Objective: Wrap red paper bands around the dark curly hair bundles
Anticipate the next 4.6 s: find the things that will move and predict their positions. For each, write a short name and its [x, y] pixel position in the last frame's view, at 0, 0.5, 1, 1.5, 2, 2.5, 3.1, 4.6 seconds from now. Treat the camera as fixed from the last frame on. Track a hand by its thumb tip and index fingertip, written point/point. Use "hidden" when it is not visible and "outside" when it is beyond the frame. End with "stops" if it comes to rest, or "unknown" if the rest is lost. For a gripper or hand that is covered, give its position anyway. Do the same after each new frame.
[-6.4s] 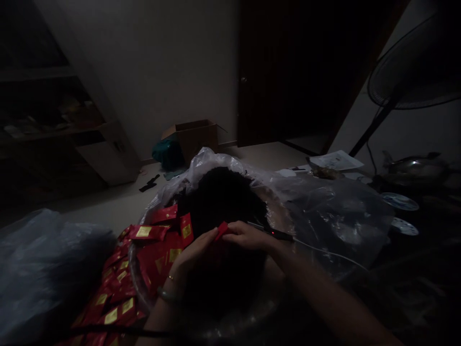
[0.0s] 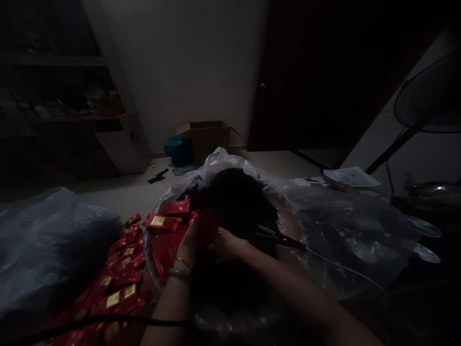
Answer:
red foil packet with gold label: hidden hidden [213, 231] [218, 229] [229, 216] [229, 222] [226, 223] [230, 225]
right hand: [215, 262]/[207, 250] [232, 215]/[230, 210] [221, 210]/[215, 200] [224, 213]/[221, 216] [227, 203]/[229, 210] [224, 206]/[227, 213] [220, 194]/[226, 206] [234, 218]/[239, 218]

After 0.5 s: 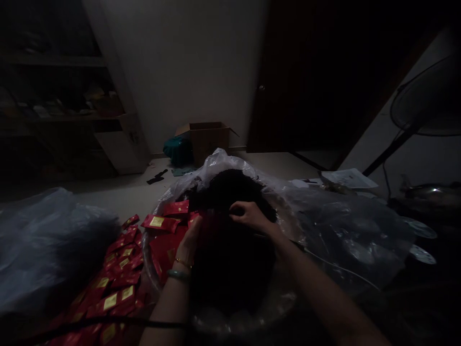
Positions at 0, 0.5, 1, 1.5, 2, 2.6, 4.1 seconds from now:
red foil packet with gold label: hidden [212, 232] [216, 230] [228, 217] [228, 223] [225, 224] [229, 226]
right hand: [231, 216]/[229, 211] [220, 211]/[214, 201] [222, 214]/[220, 217] [226, 204]/[228, 211] [223, 207]/[226, 214] [219, 195]/[225, 207] [233, 219]/[237, 219]

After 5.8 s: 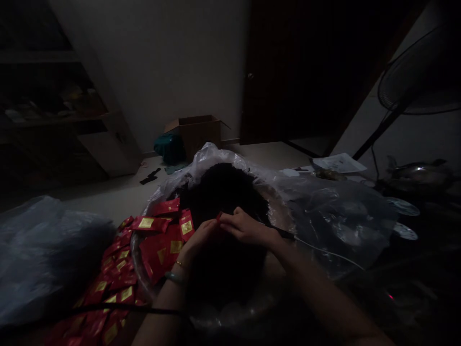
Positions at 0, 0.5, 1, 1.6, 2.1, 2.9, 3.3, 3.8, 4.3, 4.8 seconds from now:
red foil packet with gold label: [219, 229] [206, 224] [207, 222] [216, 229] [217, 230] stops
left hand: [220, 221]/[225, 226] [206, 213]/[210, 219] [208, 215]/[210, 221] [217, 219]/[218, 226] [219, 221]/[222, 221] [218, 216]/[226, 219] [223, 220]/[226, 217] [220, 217]/[220, 216] [217, 215]/[217, 214] [216, 216]/[215, 215]
right hand: [221, 226]/[221, 231] [228, 236]/[216, 217] [231, 235]/[227, 234] [221, 215]/[218, 205] [219, 222]/[217, 223] [225, 221]/[224, 220] [226, 219]/[225, 215] [226, 216]/[223, 203] [224, 215]/[222, 214] [222, 216]/[221, 214]

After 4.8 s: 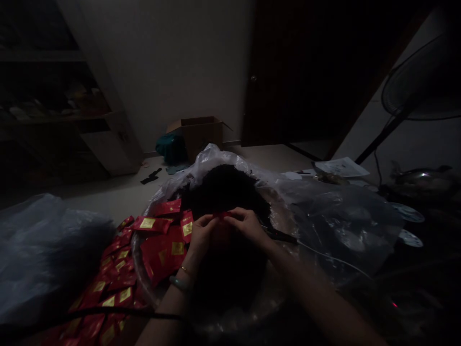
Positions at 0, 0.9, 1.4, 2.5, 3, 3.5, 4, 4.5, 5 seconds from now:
red foil packet with gold label: [223, 232] [224, 244] [216, 232] [218, 233] [224, 242] stops
black corded heat sealer: [279, 235] [279, 235] [270, 231] [262, 214] [241, 225] [241, 219] stops
left hand: [219, 218]/[217, 217] [232, 230]/[234, 229] [223, 220]/[222, 216] [227, 225]/[228, 222] [237, 236]/[236, 234] [217, 216]/[237, 232] [219, 217]/[236, 232] [218, 217]/[236, 231] [221, 215]/[230, 220]
right hand: [225, 218]/[223, 216] [224, 222]/[223, 221] [268, 242]/[261, 230] [250, 214]/[246, 206] [235, 230]/[229, 226] [235, 222]/[231, 219] stops

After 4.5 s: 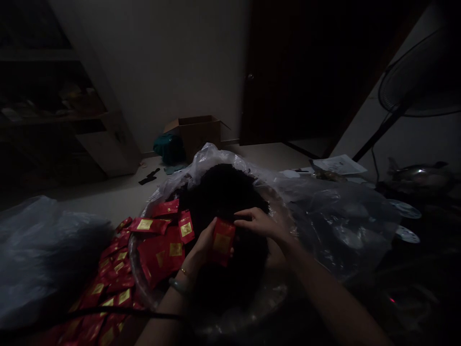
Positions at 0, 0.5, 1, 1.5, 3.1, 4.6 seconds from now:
black corded heat sealer: [239, 218] [238, 219] [273, 226] [274, 235] stops
red foil packet with gold label: [186, 227] [186, 227] [186, 227] [186, 227] hidden [221, 235]
left hand: [216, 217]/[234, 231] [219, 215]/[228, 220] [220, 218]/[218, 219] [221, 218]/[222, 224] unknown
right hand: [233, 223]/[229, 219] [231, 224]/[228, 218] [263, 230]/[266, 227] [221, 221]/[222, 221] [229, 225]/[218, 215] [227, 228]/[226, 233]

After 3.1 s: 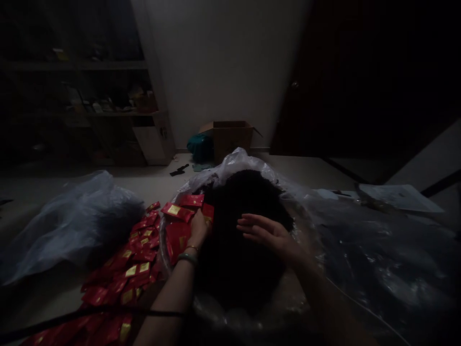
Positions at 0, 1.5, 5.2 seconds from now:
red foil packet with gold label: hidden [242, 235] [214, 229]
right hand: [252, 227]/[241, 216] [247, 230]/[245, 235] [221, 230]/[220, 224]

